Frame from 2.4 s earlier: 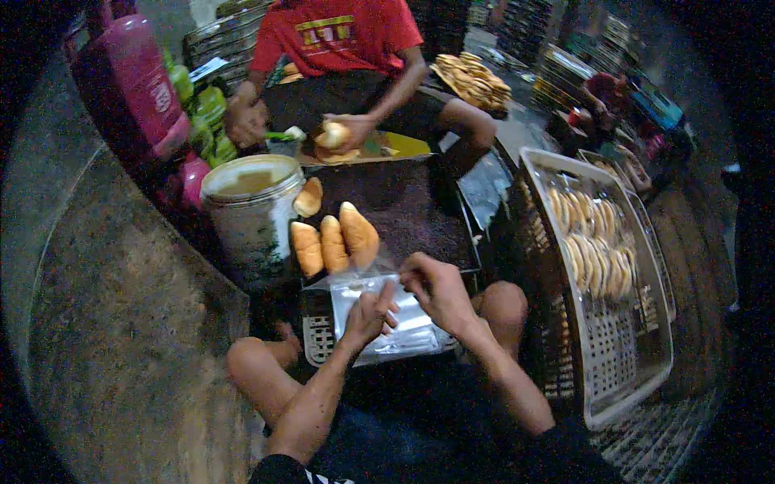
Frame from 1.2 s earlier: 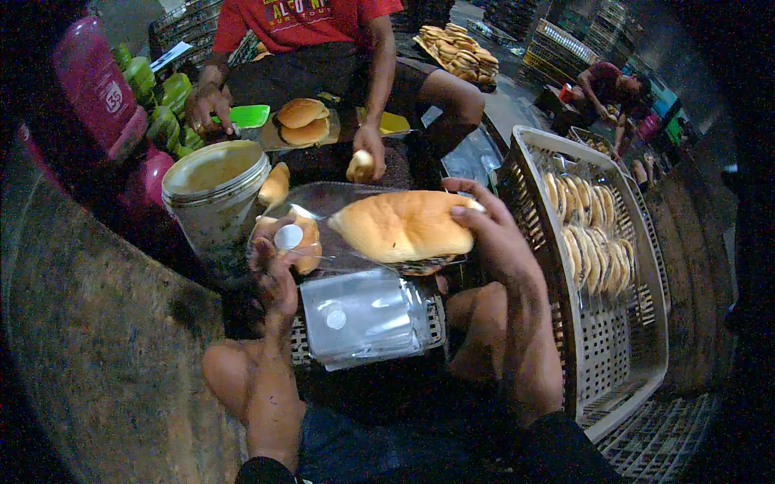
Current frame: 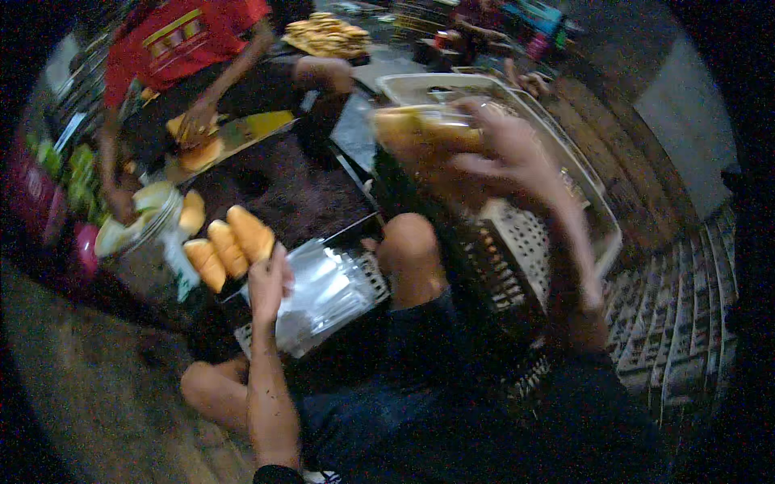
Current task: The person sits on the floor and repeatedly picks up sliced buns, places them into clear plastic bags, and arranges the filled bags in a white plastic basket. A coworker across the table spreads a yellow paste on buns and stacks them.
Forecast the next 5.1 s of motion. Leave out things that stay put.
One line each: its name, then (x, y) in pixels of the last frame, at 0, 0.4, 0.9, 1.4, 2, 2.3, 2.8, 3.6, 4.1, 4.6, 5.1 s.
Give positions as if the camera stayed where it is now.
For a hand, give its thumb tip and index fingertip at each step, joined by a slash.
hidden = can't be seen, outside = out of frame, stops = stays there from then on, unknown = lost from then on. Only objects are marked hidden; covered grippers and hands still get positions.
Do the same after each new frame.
filled bun: (424, 129) (489, 152) hidden hidden hidden hidden hidden hidden hidden hidden hidden
filled bun: (249, 232) (249, 232) (249, 232) (250, 224) (275, 214) (212, 232) (429, 132) hidden hidden hidden hidden
filled bun: hidden (240, 224) (240, 224) (240, 224) (240, 224) (240, 224) (240, 224) (240, 224) (262, 219) (267, 214) (220, 228)
clear plastic bag: (426, 131) (487, 152) hidden hidden hidden hidden hidden hidden hidden hidden hidden
clear plastic bag: hidden hidden (287, 236) (166, 278) (251, 226) (214, 237) (431, 132) hidden hidden hidden hidden
clear plastic bag: hidden hidden hidden hidden hidden hidden hidden (271, 229) (192, 267) (259, 217) (215, 228)
left hand: (283, 249)/(290, 273) (321, 287)/(311, 306) (229, 255)/(246, 247) (140, 308)/(153, 291) (178, 273)/(194, 235) (190, 267)/(199, 247) (314, 268)/(304, 291) (213, 256)/(236, 251) (148, 302)/(164, 272) (196, 258)/(219, 221) (205, 270)/(216, 242)
right hand: (448, 154)/(454, 114) (464, 169)/(483, 143) (331, 217)/(329, 238) (265, 244)/(265, 222) (304, 188)/(299, 174) (254, 240)/(250, 212) (459, 163)/(468, 132) (312, 220)/(311, 237) (279, 220)/(282, 208) (306, 192)/(296, 178) (274, 241)/(254, 187)

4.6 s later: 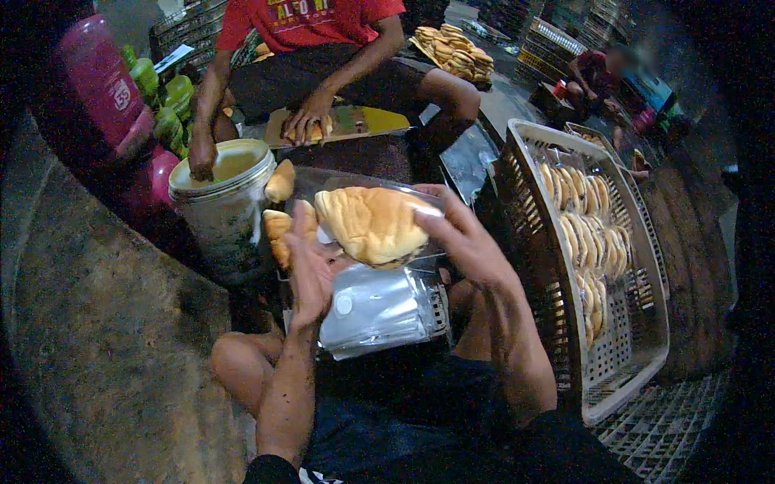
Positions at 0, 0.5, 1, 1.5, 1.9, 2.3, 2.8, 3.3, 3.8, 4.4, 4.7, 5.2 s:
filled bun: (375, 224) (323, 221) (613, 246) hidden hidden hidden hidden hidden hidden hidden hidden hidden
filled bun: hidden hidden (375, 146) (375, 146) (375, 146) (342, 191) (413, 213) (370, 226) (376, 247) (441, 260) (655, 271) hidden
clear plastic bag: (361, 220) (314, 217) (610, 245) hidden hidden hidden hidden hidden hidden hidden hidden hidden
clear plastic bag: hidden hidden hidden (379, 229) (232, 230) (284, 238) (366, 230) (349, 223) (364, 229) (384, 228) (646, 267) hidden
left hand: (281, 236)/(314, 205) (285, 250)/(305, 225) (382, 306)/(366, 317) (302, 232)/(323, 237) (207, 248)/(233, 241) (222, 255)/(246, 249) (250, 233)/(274, 230) (231, 228)/(272, 224) (247, 241)/(285, 218) (288, 245)/(302, 228) (385, 301)/(358, 307) (356, 258)/(370, 281)
right hand: (421, 216)/(411, 195) (371, 251)/(370, 191) (599, 236)/(617, 212) (420, 243)/(416, 257) (372, 218)/(407, 207) (354, 237)/(382, 220) (451, 198)/(448, 182) (442, 196)/(437, 184) (445, 207)/(438, 194) (367, 256)/(376, 208) (643, 278)/(659, 262) (366, 246)/(377, 231)

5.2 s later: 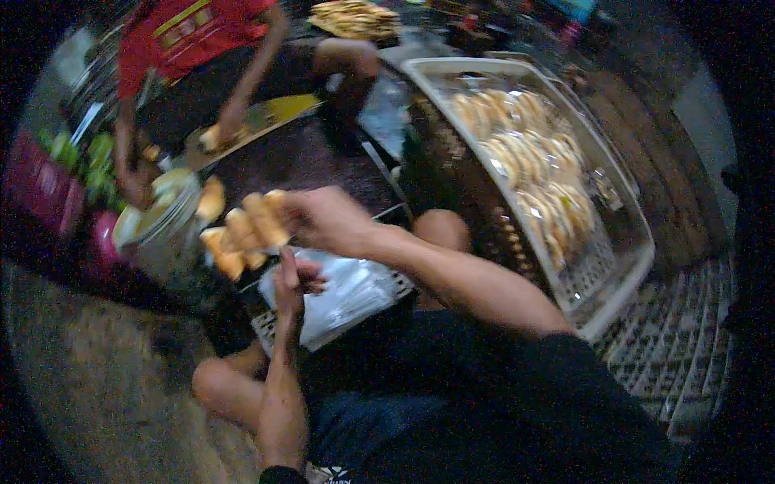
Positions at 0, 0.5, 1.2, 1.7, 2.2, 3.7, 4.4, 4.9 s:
filled bun: (281, 208) (291, 213) (279, 208) (301, 149) (511, 101) hidden hidden hidden
filled bun: hidden (286, 207) (286, 207) (286, 207) (286, 207) (283, 215) (573, 113) hidden
clear plastic bag: (276, 240) (218, 222) (276, 205) (296, 148) (508, 101) hidden hidden hidden
clear plastic bag: hidden hidden hidden hidden hidden (275, 214) (580, 114) hidden
left hand: (289, 247)/(315, 264) (174, 264)/(191, 261) (227, 233)/(233, 217) (239, 254)/(268, 222) (337, 286)/(327, 303) (233, 240)/(239, 223) (331, 274)/(309, 284) (301, 256)/(312, 271)
right hand: (288, 233)/(296, 215) (295, 228)/(310, 208) (304, 184)/(310, 164) (350, 186)/(359, 142) (501, 139)/(505, 120) (315, 186)/(318, 164) (587, 146)/(597, 121) (298, 238)/(297, 221)

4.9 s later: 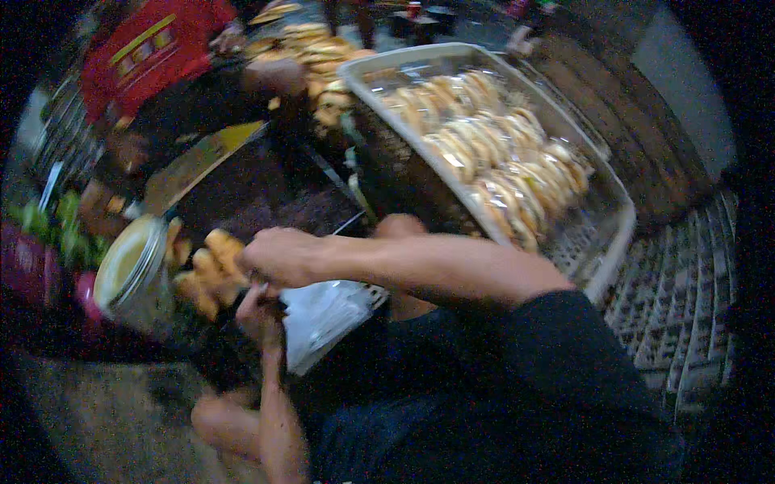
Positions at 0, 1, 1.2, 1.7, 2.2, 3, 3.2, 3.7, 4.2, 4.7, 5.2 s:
filled bun: (226, 252) (278, 216) (238, 241) (341, 118) (656, 194) (570, 228) (571, 211) (578, 225) stops
filled bun: (177, 244) (177, 244) (177, 244) (177, 244) (177, 244) (177, 244) (177, 244) (177, 244) (177, 244) (192, 235) (189, 252)
clear plastic bag: (248, 284) (228, 251) (235, 243) (320, 99) (657, 196) (571, 228) (571, 211) (578, 225) stops
clear plastic bag: hidden hidden hidden hidden hidden hidden hidden (255, 261) (142, 309) (149, 274) (192, 250)
left hand: (266, 283)/(281, 294) (166, 307)/(177, 288) (189, 291)/(199, 262) (218, 236)/(231, 174) (510, 193)/(522, 169) (299, 262)/(283, 279) (312, 317)/(288, 327) (241, 293)/(284, 301) (120, 337)/(135, 327) (116, 341)/(124, 324) (183, 286)/(183, 267)
right hand: (257, 268)/(254, 250) (314, 185)/(300, 179) (271, 223)/(265, 211) (391, 189)/(392, 106) (652, 196)/(671, 192) (563, 208)/(583, 188) (560, 184)/(581, 173) (283, 267)/(285, 262) (206, 273)/(218, 251) (208, 221)/(217, 212) (228, 252)/(224, 216)

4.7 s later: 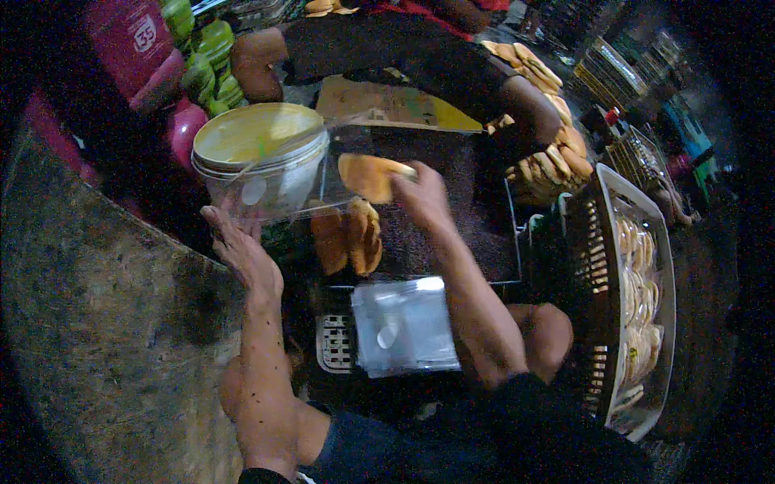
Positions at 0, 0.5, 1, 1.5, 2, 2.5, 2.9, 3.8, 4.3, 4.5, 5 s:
filled bun: (373, 177) (430, 225) (670, 355) hidden hidden hidden hidden hidden hidden hidden hidden
filled bun: (363, 236) (363, 236) (363, 236) (363, 236) (362, 222) (504, 258) (414, 213) (601, 387) hidden hidden hidden
filled bun: (329, 240) (329, 240) (329, 240) (329, 240) (329, 240) (329, 240) (329, 240) (329, 240) (329, 240) (329, 240) (337, 217)
clear plastic bag: (303, 175) (416, 217) (663, 339) hidden hidden hidden hidden hidden hidden hidden hidden
clear plastic bag: hidden hidden hidden (441, 298) (272, 218) (432, 237) (416, 217) (600, 386) hidden hidden hidden
clear plastic bag: hidden hidden hidden hidden hidden hidden hidden hidden (443, 227) (433, 218) (245, 182)
left hand: (207, 214)/(222, 197) (356, 231)/(356, 205) (445, 317)/(419, 311) (442, 295)/(430, 314) (226, 217)/(242, 217) (316, 200)/(333, 196) (366, 227)/(376, 207) (432, 306)/(411, 317) (407, 251)/(437, 276) (365, 212)/(376, 219) (200, 195)/(237, 188)
right hand: (399, 178)/(406, 174) (487, 270)/(499, 232) (643, 359)/(655, 352) (475, 304)/(478, 294) (358, 245)/(383, 231) (553, 250)/(540, 220) (459, 274)/(471, 245) (605, 378)/(618, 379) (500, 280)/(498, 278) (479, 265)/(471, 261) (342, 236)/(364, 212)

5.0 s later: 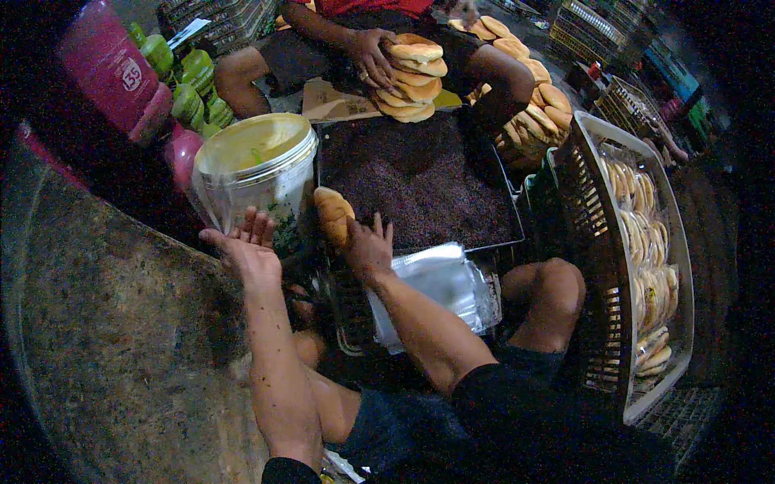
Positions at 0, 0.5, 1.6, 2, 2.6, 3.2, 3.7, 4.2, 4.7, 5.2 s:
white plastic basket: (630, 264) (630, 264) (630, 264) (625, 264) (665, 231) (663, 213) stops
filled bun: (334, 217) (472, 199) (637, 376) hidden hidden hidden hidden hidden hidden hidden
clear plastic bag: (236, 200) (436, 192) (637, 376) hidden hidden hidden hidden hidden hidden hidden
clear plastic bag: hidden hidden hidden hidden hidden (425, 287) (450, 231) (267, 165) (288, 181) (238, 198)
left hand: (199, 221)/(233, 207) (310, 188)/(327, 158) (373, 196)/(372, 197) (374, 207)/(370, 208) (417, 214)/(410, 231) (445, 286)/(420, 284) (409, 235)/(418, 245) (238, 186)/(259, 173) (217, 211)/(238, 197) (225, 220)/(245, 202)
right hand: (343, 233)/(359, 207) (526, 196)/(509, 172) (680, 331)/(687, 336) (611, 352)/(629, 335) (656, 241)/(675, 225) (589, 280)/(599, 264) (492, 251)/(485, 256) (424, 205)/(437, 214) (379, 202)/(385, 192) (407, 173)/(406, 152)

